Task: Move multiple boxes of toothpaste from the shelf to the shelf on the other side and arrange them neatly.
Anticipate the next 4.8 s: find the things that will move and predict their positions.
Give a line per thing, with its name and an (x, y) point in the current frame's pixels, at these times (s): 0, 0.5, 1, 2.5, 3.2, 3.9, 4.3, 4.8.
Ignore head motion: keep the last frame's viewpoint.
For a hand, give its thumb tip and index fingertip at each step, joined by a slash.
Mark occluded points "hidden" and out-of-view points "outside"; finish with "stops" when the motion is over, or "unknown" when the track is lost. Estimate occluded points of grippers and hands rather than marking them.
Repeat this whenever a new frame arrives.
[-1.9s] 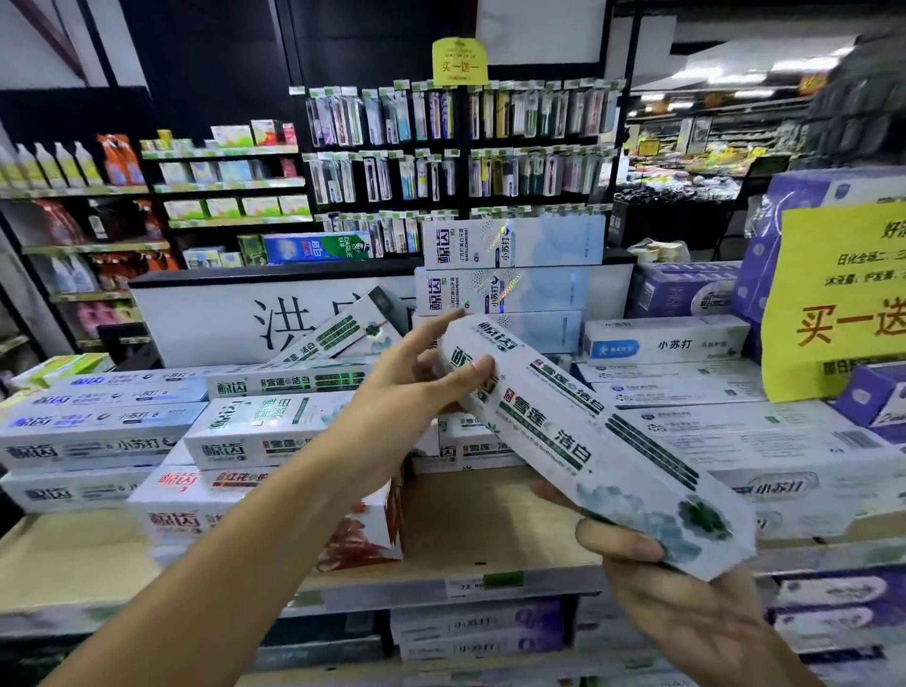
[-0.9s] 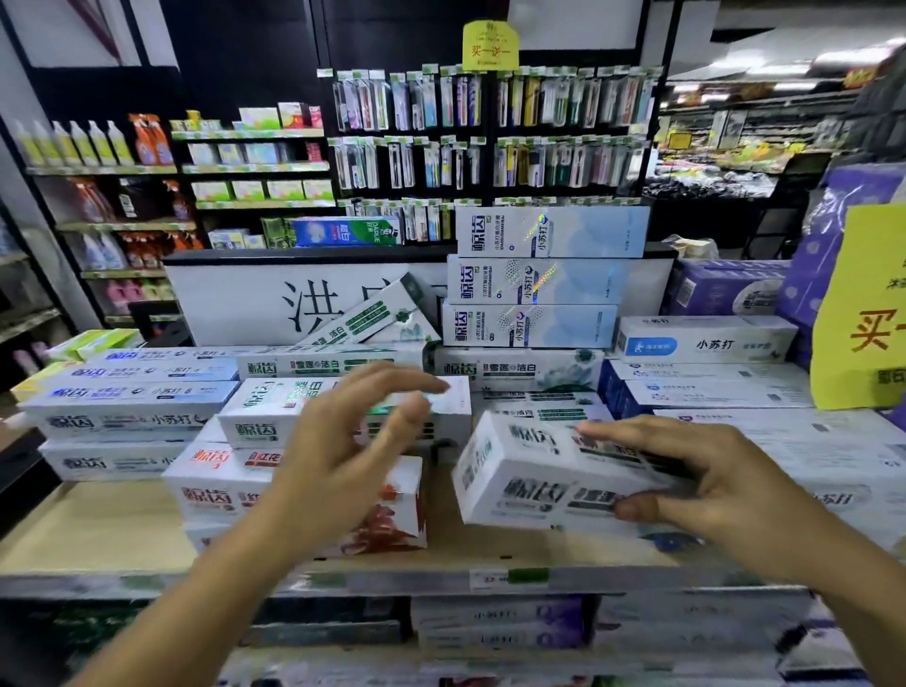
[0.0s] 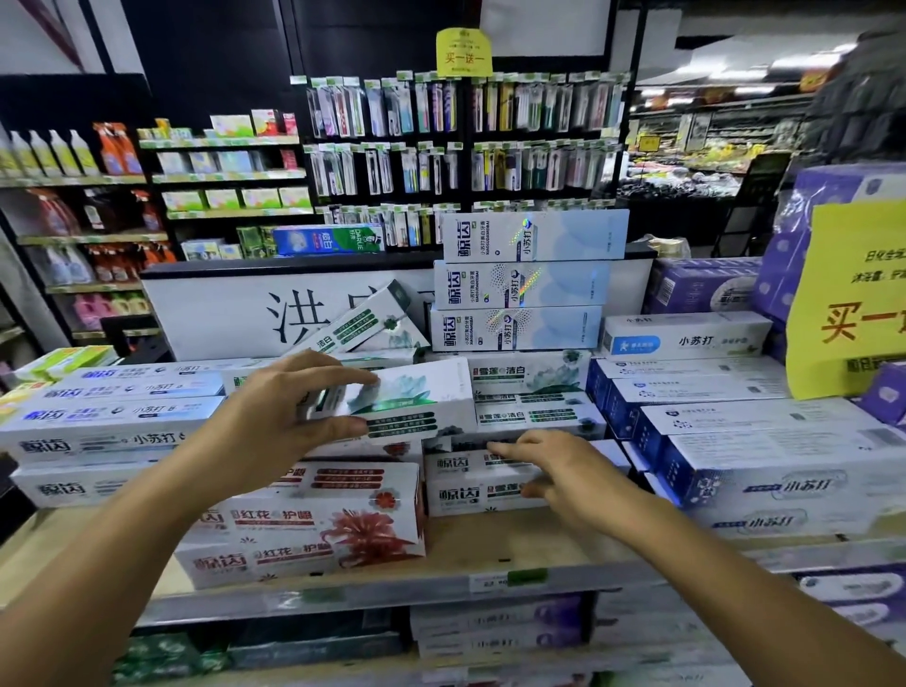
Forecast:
white and green toothpaste box: (524, 477) (525, 467) (523, 463) (526, 442) stops
white and green toothpaste box: (368, 407) (381, 413) (387, 415) (486, 396) (543, 354) (532, 493) (531, 498) (528, 489)
left hand: (361, 432)/(379, 373) (379, 428)/(399, 379) (387, 434)/(405, 392) (482, 323)/(515, 367) (427, 351)/(422, 308) (388, 382)/(395, 355) (337, 406)/(343, 392) (334, 377)/(336, 347)
right hand: (542, 482)/(487, 443) (534, 473)/(492, 423) (537, 463)/(491, 418) (552, 296)/(548, 288) (609, 377)/(649, 310) (547, 494)/(510, 448) (521, 504)/(480, 466) (526, 514)/(494, 472)

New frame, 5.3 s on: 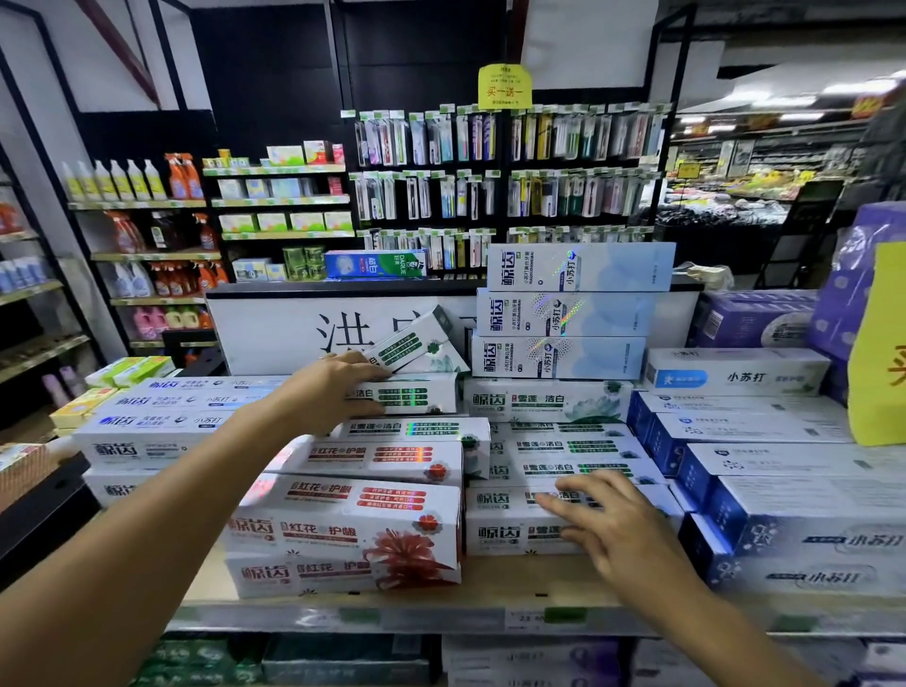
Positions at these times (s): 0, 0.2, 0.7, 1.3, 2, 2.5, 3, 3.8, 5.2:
white and green toothpaste box: (371, 394) (377, 395) (379, 397) (393, 349) (320, 261) (429, 357) (471, 429) (608, 372) (558, 403)
left hand: (383, 407)/(389, 370) (382, 408)/(390, 372) (472, 415)/(467, 395) (415, 321)/(408, 298) (246, 142)/(236, 153) (307, 241)/(310, 254) (421, 323)/(420, 326) (551, 399)/(555, 343) (475, 428)/(478, 422)
right hand: (569, 545)/(541, 502) (568, 545)/(542, 501) (564, 544)/(539, 498) (565, 544)/(542, 500) (547, 523)/(534, 487) (489, 443)/(488, 404) (495, 545)/(491, 488) (623, 404)/(675, 354) (566, 398)/(543, 362)

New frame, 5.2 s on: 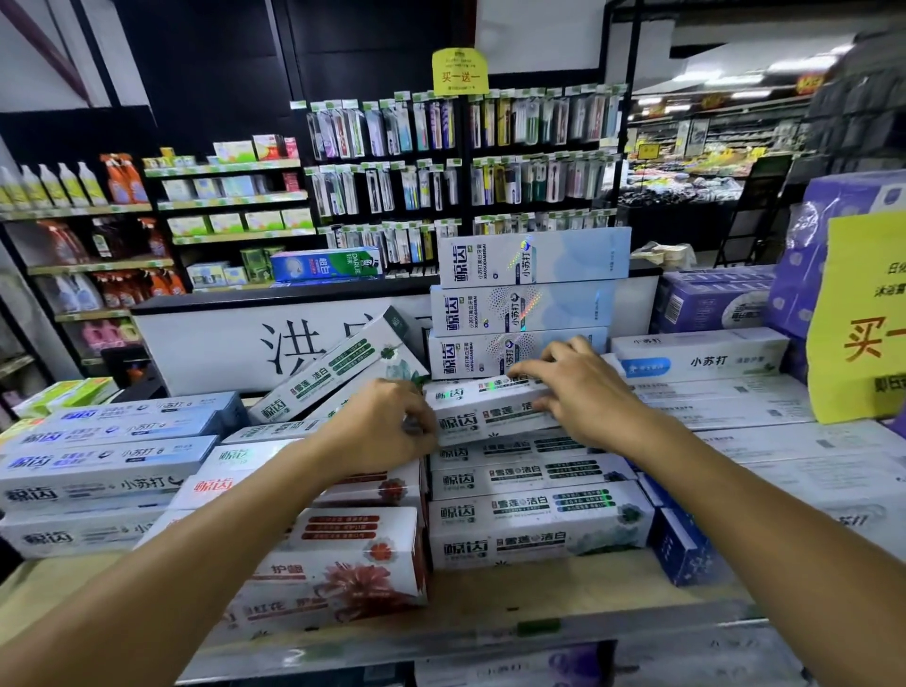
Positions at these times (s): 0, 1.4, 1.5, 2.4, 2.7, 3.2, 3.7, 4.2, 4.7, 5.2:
white and green toothpaste box: (518, 405) (519, 414) (513, 440) stops
white and green toothpaste box: (330, 368) (338, 333) (322, 324) (482, 443) (531, 387) (555, 397) (560, 450) (591, 610) (546, 570) (547, 566)
left hand: (435, 437)/(439, 429) (368, 313)/(339, 284) (356, 299)/(323, 278) (427, 301)/(431, 324) (497, 422)/(495, 390) (447, 451)/(447, 405) (461, 468)/(462, 414) (465, 502)/(487, 439) (382, 392)/(396, 380) (412, 371)/(404, 330)
right hand: (529, 396)/(504, 360) (519, 455)/(515, 419) (517, 454)/(514, 419) (473, 390)/(464, 379) (528, 347)/(533, 349) (632, 347)/(719, 269) (528, 442)/(515, 374) (564, 614)/(529, 529) (522, 602)/(495, 532) (533, 598)/(500, 533)

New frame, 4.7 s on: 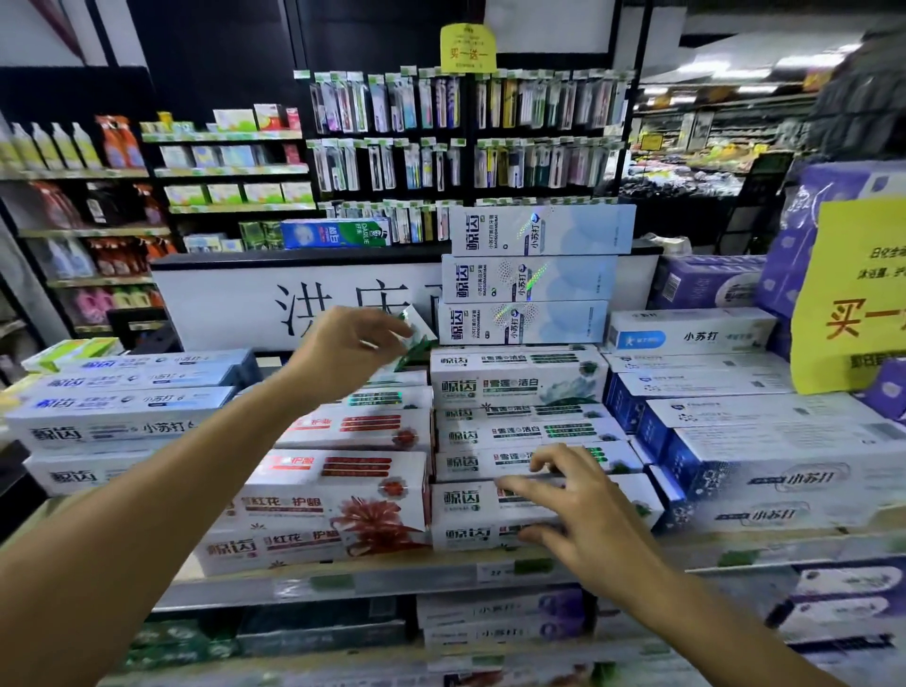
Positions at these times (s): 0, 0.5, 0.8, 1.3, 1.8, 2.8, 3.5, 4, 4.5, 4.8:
white and green toothpaste box: (379, 347) (378, 348) (378, 351) (312, 309) (364, 252) (514, 332) (522, 389) (531, 400) (521, 385) (524, 390)
left hand: (397, 349)/(412, 338) (422, 335)/(415, 297) (421, 351)/(413, 295) (327, 266)/(299, 228) (307, 181)/(289, 196) (553, 425)/(526, 394) (458, 394)/(455, 351) (378, 349)/(386, 329) (329, 362)/(342, 346) (323, 373)/(333, 355)
right hand: (520, 542)/(498, 480) (530, 540)/(503, 482) (524, 531)/(500, 470) (521, 527)/(500, 472) (507, 530)/(494, 482) (522, 325)/(528, 270) (543, 404)/(498, 357) (548, 401)/(496, 376) (528, 396)/(479, 362) (537, 398)/(489, 374)

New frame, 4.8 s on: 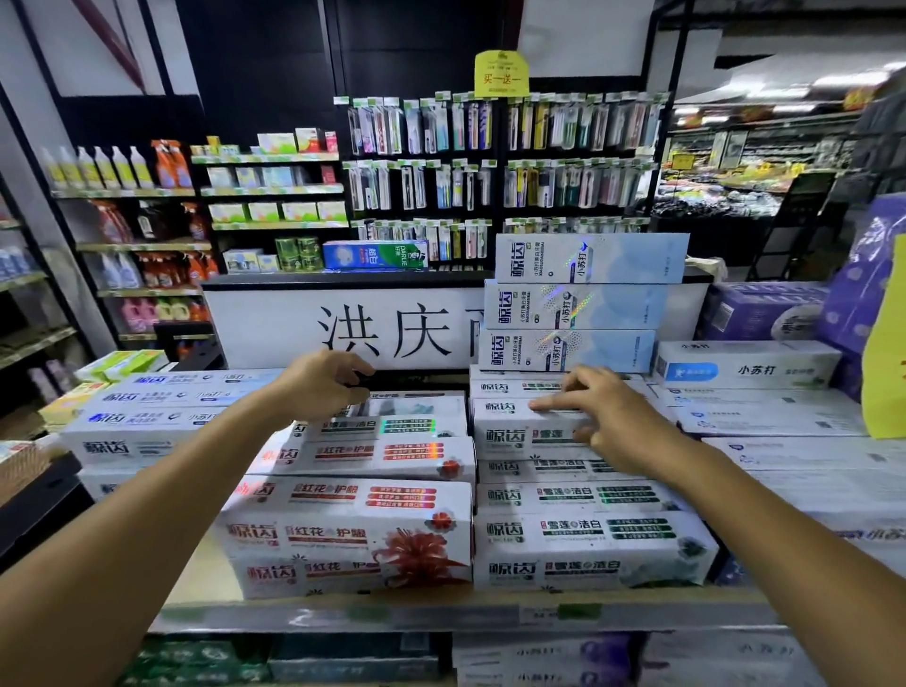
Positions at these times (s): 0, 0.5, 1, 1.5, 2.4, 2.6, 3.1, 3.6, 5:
white and green toothpaste box: (389, 407) (385, 408) (386, 406) (374, 387) (512, 346) (546, 359) (583, 368) (623, 380) (588, 430)
left hand: (362, 396)/(372, 377) (377, 404)/(375, 384) (389, 409)/(381, 402) (383, 391)/(372, 372) (503, 381)/(518, 317) (528, 345)/(545, 250) (556, 383)/(548, 360) (541, 369)/(530, 316) (538, 418)/(524, 384)
right hand: (581, 430)/(531, 403) (489, 481)/(478, 442) (416, 549)/(412, 461) (414, 541)/(414, 455) (518, 406)/(540, 353) (544, 402)/(553, 386) (591, 401)/(579, 383) (651, 395)/(614, 383) (650, 437)/(647, 383)

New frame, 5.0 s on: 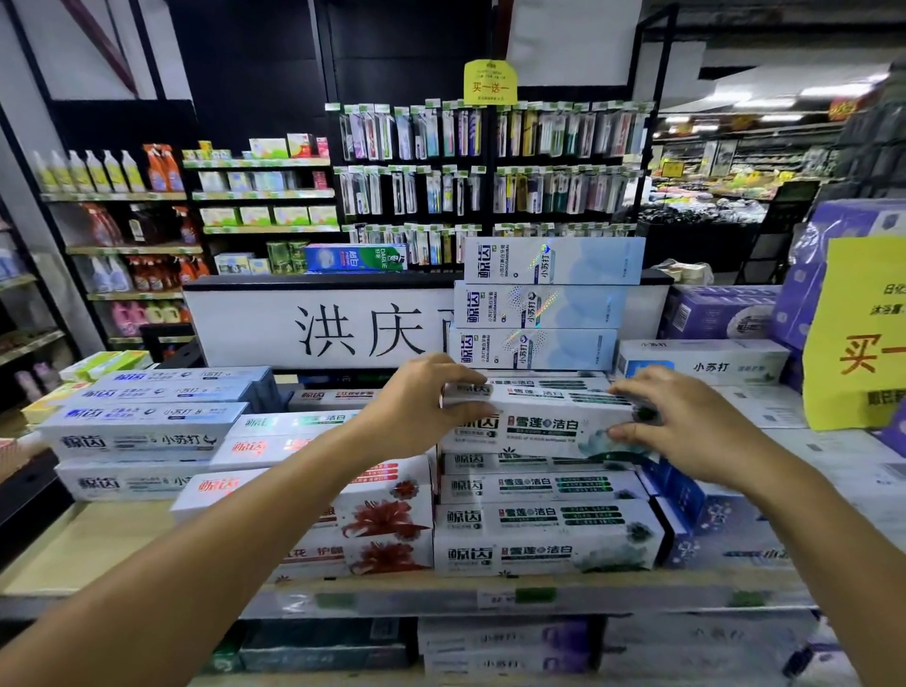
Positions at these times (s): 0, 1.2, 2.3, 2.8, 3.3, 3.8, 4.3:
white and green toothpaste box: (535, 382) (535, 382) (535, 382) (535, 382) (535, 382) (535, 382) (526, 403)
white and green toothpaste box: (463, 420) (463, 420) (538, 426) (544, 444) stops
white and green toothpaste box: (545, 422) (552, 492) stops
left hand: (494, 409)/(486, 379) (501, 509)/(520, 448) (477, 437)/(484, 392) (501, 441)/(493, 437) (496, 527)/(524, 423) (535, 433)/(524, 403) (466, 410)/(474, 376)
right hand: (603, 428)/(603, 378) (614, 499)/(598, 436) (592, 430)/(572, 390) (599, 444)/(579, 425) (603, 514)/(569, 417) (571, 409)/(561, 373) (572, 415)/(560, 378)

